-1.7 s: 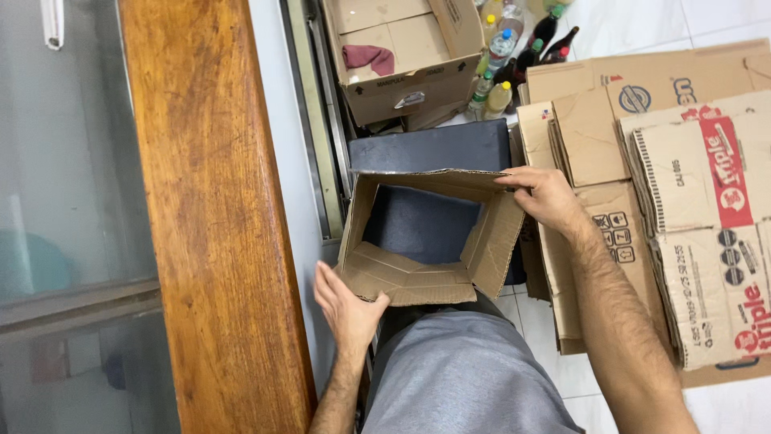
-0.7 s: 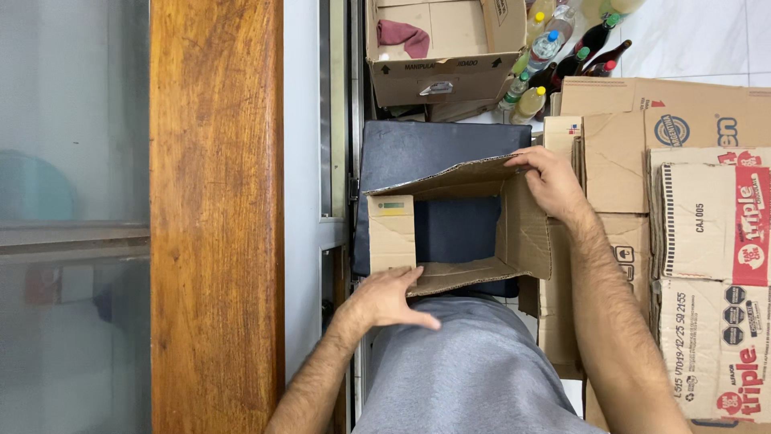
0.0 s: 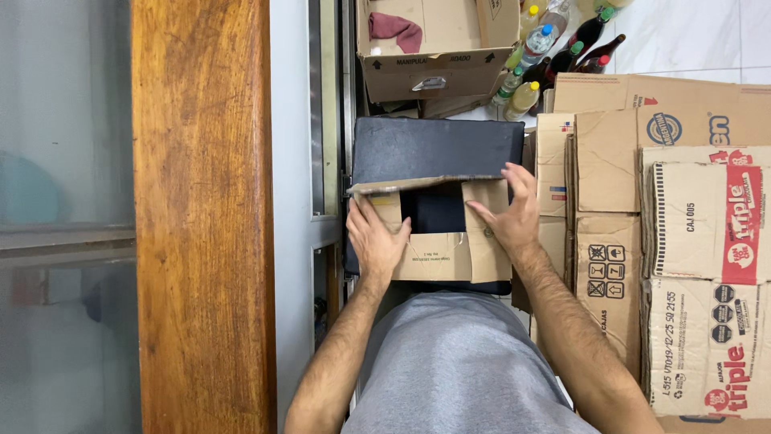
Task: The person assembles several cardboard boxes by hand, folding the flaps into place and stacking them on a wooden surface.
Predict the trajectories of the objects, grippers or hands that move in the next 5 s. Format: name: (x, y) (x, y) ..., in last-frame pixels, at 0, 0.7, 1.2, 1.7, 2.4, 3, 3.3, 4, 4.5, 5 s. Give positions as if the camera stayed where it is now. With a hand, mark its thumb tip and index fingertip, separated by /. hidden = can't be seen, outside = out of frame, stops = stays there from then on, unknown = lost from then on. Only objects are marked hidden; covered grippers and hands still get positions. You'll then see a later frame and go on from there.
brown cardboard box with green print: (431, 229) (438, 231) (435, 230) (435, 227) (444, 173) (438, 223) (440, 219) (447, 227) (446, 222) (438, 224)
left hand: (409, 220)/(361, 196) (384, 221)/(364, 200) (369, 215)/(357, 199) (365, 218)/(361, 202) (312, 209)/(333, 186) (394, 243)/(370, 222) (383, 248)/(362, 215) (374, 281)/(388, 224) (424, 261)/(408, 222) (421, 221)/(376, 208)
right hand: (469, 197)/(504, 170) (484, 211)/(479, 203) (471, 212)/(477, 205) (473, 209)/(505, 169) (582, 190)/(571, 157) (503, 218)/(513, 200) (485, 201)/(489, 177) (504, 195)/(493, 169) (506, 177)/(493, 175) (484, 214)/(483, 181)

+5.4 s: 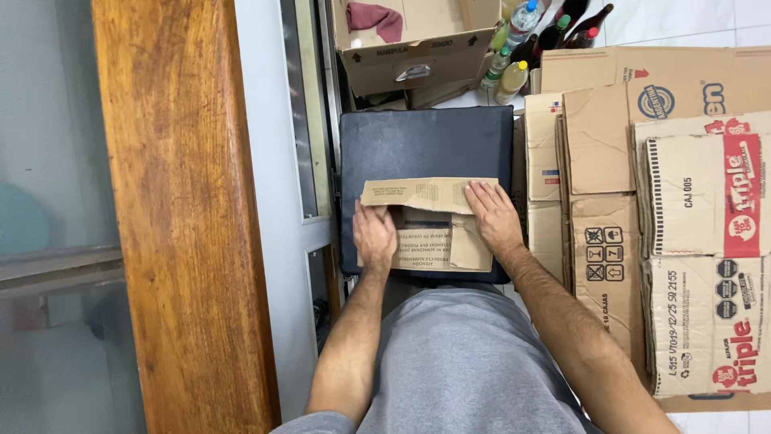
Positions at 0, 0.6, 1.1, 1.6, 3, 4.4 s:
brown cardboard box with green print: (429, 224) (430, 229) (432, 232) (397, 162) (138, 74) (90, 73)
left hand: (386, 215)/(365, 202) (393, 218)/(362, 204) (387, 252)/(365, 237) (306, 269)/(286, 223) (71, 165)/(118, 186) (571, 258)/(566, 237)
right hand: (475, 208)/(464, 187) (463, 231)/(464, 196) (476, 242)/(492, 216) (499, 164)/(479, 129) (69, 154)/(93, 92) (669, 226)/(711, 193)

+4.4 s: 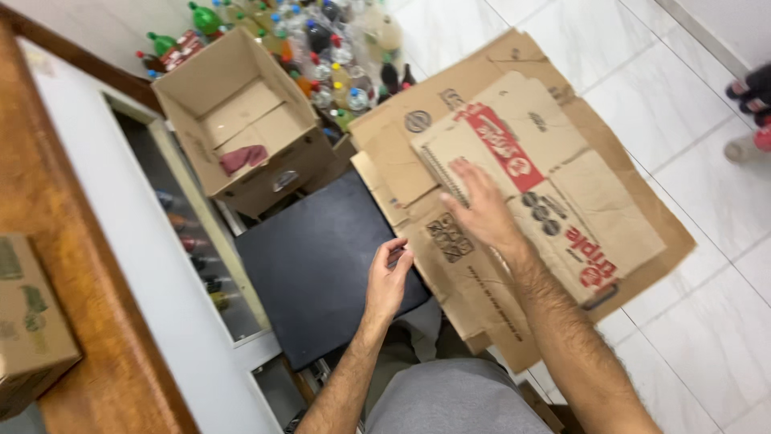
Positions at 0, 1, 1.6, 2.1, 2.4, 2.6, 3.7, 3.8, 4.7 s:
cardboard box with red 'triple' print: (540, 199) (497, 210) (307, 290) (264, 299) (285, 315) (289, 306) (280, 301) (281, 296) (294, 302)
left hand: (409, 253)/(403, 240) (420, 240)/(411, 234) (316, 275)/(257, 277) (262, 310)/(270, 313) (257, 339)/(258, 335) (259, 347)/(259, 339) (310, 363)/(279, 310) (323, 381)/(309, 320) (308, 294)/(266, 294)
right hand: (442, 197)/(449, 163) (550, 206)/(554, 197) (363, 322)/(355, 322) (314, 324)/(318, 310) (333, 285)/(325, 262) (337, 272)/(331, 255) (314, 241)/(311, 231) (314, 240)/(311, 230) (308, 262)/(317, 247)

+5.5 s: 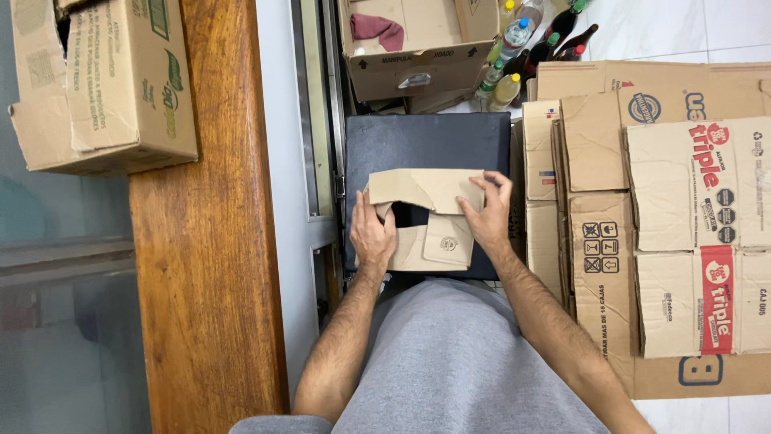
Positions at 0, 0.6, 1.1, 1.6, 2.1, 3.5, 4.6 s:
cardboard box with red 'triple' print: (424, 219) (421, 222) (428, 187) (428, 226) (426, 224) (425, 226) (430, 220)
left hand: (388, 213)/(368, 191) (391, 209)/(366, 191) (363, 205)/(358, 192) (386, 232)/(379, 221) (425, 276)/(419, 254) (395, 215)/(375, 202) (403, 234)/(381, 223)
right hand: (460, 196)/(472, 177) (460, 199)/(485, 173) (488, 189)/(491, 166) (475, 217)/(484, 202) (470, 227)/(476, 199) (453, 207)/(447, 194) (474, 228)/(482, 213)

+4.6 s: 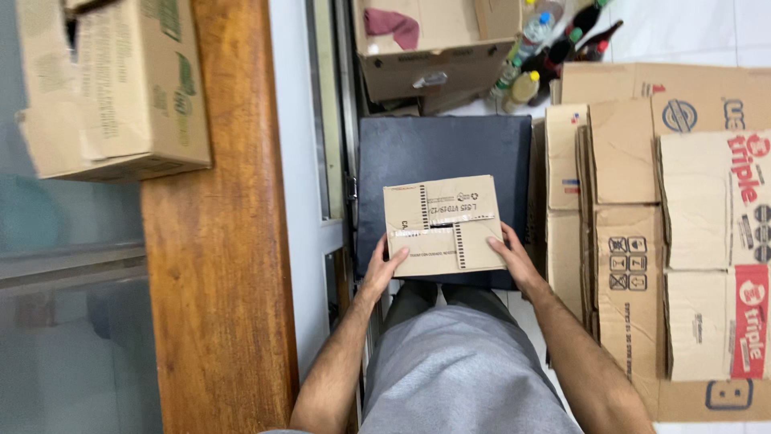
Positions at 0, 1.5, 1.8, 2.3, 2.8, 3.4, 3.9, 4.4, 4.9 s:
cardboard box with red 'triple' print: (442, 225) (85, 47) (78, 40) (57, 39) (63, 51) stops
cardboard box with red 'triple' print: (720, 259) (720, 259) (720, 259) (720, 259) (720, 259) (720, 259) (698, 252) (652, 250) (540, 220)
left hand: (416, 244)/(393, 230) outside/(26, 163) (38, 118)/(43, 148) (9, 147)/outside (224, 146)/(148, 103) (631, 253)/(621, 217) (658, 260)/(636, 239) (572, 230)/(562, 223) (521, 230)/(475, 194)
right hand: (490, 238)/(498, 221) (35, 100)/(76, 35) (28, 110)/(68, 43) (3, 123)/outside (199, 111)/(173, 13) (692, 219)/(743, 181) outside outside (587, 311)/(568, 301)

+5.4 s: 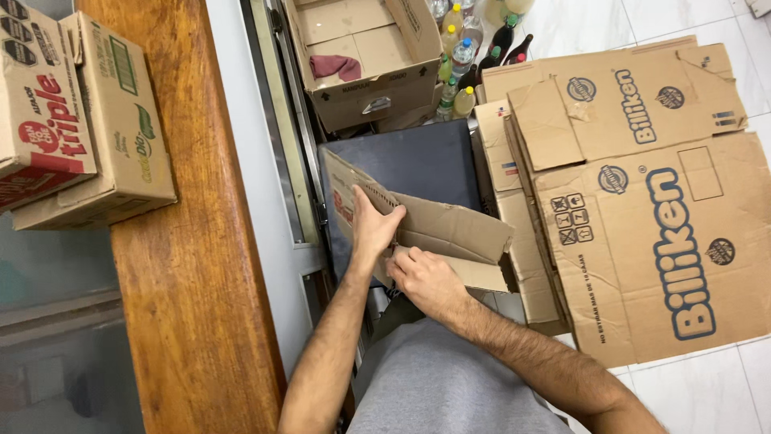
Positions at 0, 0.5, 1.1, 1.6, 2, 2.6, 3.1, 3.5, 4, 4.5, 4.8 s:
cardboard box with red 'triple' print: (416, 229) (382, 220) (409, 218) (423, 222) (414, 212) (404, 209) (404, 220) (404, 221) (406, 215) (408, 230) (405, 167)
left hand: (404, 208)/(355, 183) (356, 234)/(353, 215) (350, 275)/(343, 242) (403, 281)/(385, 228) (396, 251)/(386, 209) (416, 232)/(384, 203) (406, 227)/(364, 195) (392, 215)/(363, 199) (359, 215)/(348, 203) (391, 221)/(363, 218) (343, 224)/(347, 204)
right hand: (391, 271)/(394, 267) (414, 234)/(421, 226) (474, 180)/(459, 169) (448, 177)/(426, 158) (449, 171)/(428, 150) (430, 156)/(423, 153) (423, 196)/(424, 178) (436, 179)/(430, 191) (439, 192)/(446, 199) (438, 200)/(447, 188) (497, 171)/(478, 155)

